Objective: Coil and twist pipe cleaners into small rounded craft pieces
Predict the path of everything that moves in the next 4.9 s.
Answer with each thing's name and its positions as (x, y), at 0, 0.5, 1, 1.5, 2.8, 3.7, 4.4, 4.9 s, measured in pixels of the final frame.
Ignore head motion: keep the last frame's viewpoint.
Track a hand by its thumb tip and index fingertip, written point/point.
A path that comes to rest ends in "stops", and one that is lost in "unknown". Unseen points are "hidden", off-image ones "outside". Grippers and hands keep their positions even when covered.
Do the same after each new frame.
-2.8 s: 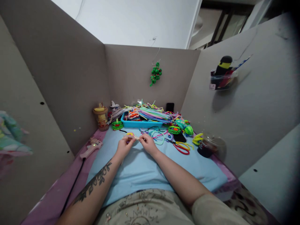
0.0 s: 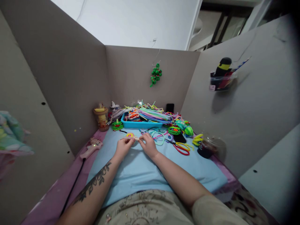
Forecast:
cream pipe cleaner: (136, 139) (137, 139) (137, 139) (137, 139) (136, 138) (136, 139) (138, 135) (159, 122)
left hand: (134, 139)/(135, 142) (134, 139)/(136, 139) (134, 139)/(134, 139) (134, 139)/(135, 140) (135, 139)/(135, 137) (135, 139)/(135, 139) (138, 135)/(138, 135) (158, 120)/(158, 122)
right hand: (139, 140)/(139, 141) (140, 139)/(137, 138) (141, 138)/(139, 141) (140, 139)/(139, 139) (139, 139)/(138, 141) (139, 140)/(139, 140) (142, 135)/(141, 136) (160, 126)/(158, 125)

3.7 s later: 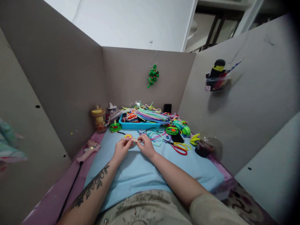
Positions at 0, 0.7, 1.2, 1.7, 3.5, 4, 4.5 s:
cream pipe cleaner: (135, 141) (136, 137) (157, 123) (157, 123) hidden (144, 135) (133, 148)
left hand: (133, 140)/(133, 141) (136, 136)/(136, 136) (156, 121)/(156, 123) (157, 121)/(157, 123) unknown
right hand: (137, 141)/(137, 142) (140, 136)/(139, 138) (158, 126)/(156, 126) (159, 126)/(156, 125) unknown

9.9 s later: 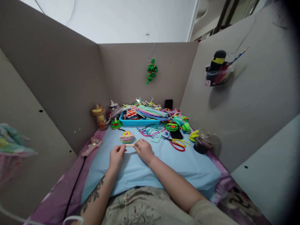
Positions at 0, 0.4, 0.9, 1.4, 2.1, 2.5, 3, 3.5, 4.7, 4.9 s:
left hand: (125, 144)/(126, 149) (125, 145)/(125, 147) (126, 145)/(127, 147) (126, 145)/(125, 148) (123, 145)/(122, 150) (127, 147)/(127, 141) (128, 148)/(128, 148) (126, 147)/(126, 148) (129, 149)/(128, 147) (129, 149)/(128, 146)
right hand: (135, 146)/(135, 147) (133, 147)/(132, 144) (134, 146)/(133, 147) (134, 147)/(133, 148) (132, 148)/(132, 149) (135, 147)/(133, 149) (131, 151)/(131, 153) stops

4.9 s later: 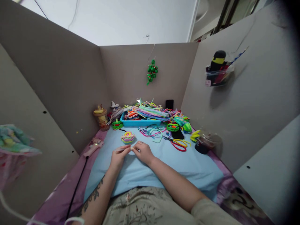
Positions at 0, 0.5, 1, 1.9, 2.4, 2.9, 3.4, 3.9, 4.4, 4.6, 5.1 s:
cream pipe cleaner: (131, 148) (129, 146) (123, 146) (113, 145) (131, 147) (136, 147) (134, 146) (135, 147) stops
thin clear rod: hidden hidden hidden (148, 127) (144, 134) stops
left hand: (130, 149)/(129, 146) (129, 147)/(129, 145) (129, 147)/(126, 145) (118, 144)/(116, 144) (131, 149)/(133, 145) (133, 150)/(134, 148) (130, 147)/(131, 147) (133, 150)/(133, 148) (133, 149)/(135, 151) (133, 149)/(134, 154) (133, 149)/(135, 150)
right hand: (132, 149)/(133, 152) (133, 150)/(132, 147) (133, 149)/(132, 149) (155, 135)/(154, 134) (145, 141)/(143, 139) (137, 147)/(136, 145) (140, 145)/(138, 145) (138, 147)/(137, 146) (136, 149)/(135, 150) stops

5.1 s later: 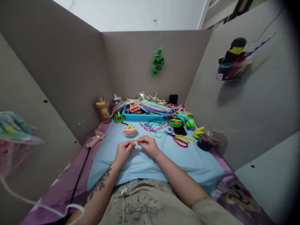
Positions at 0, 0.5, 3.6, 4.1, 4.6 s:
cream pipe cleaner: (136, 142) (136, 141) hidden hidden (127, 134)
long cream pipe cleaner: hidden hidden (148, 97) (136, 85) (138, 89)
bundle of pastel pipe cleaners: (155, 107) (155, 107) (155, 107) (146, 104) (141, 109)
right hand: (138, 142)/(137, 143) (140, 141)/(138, 140) (143, 91)/(142, 91) (131, 67)/(131, 67) (137, 71)/(135, 71)

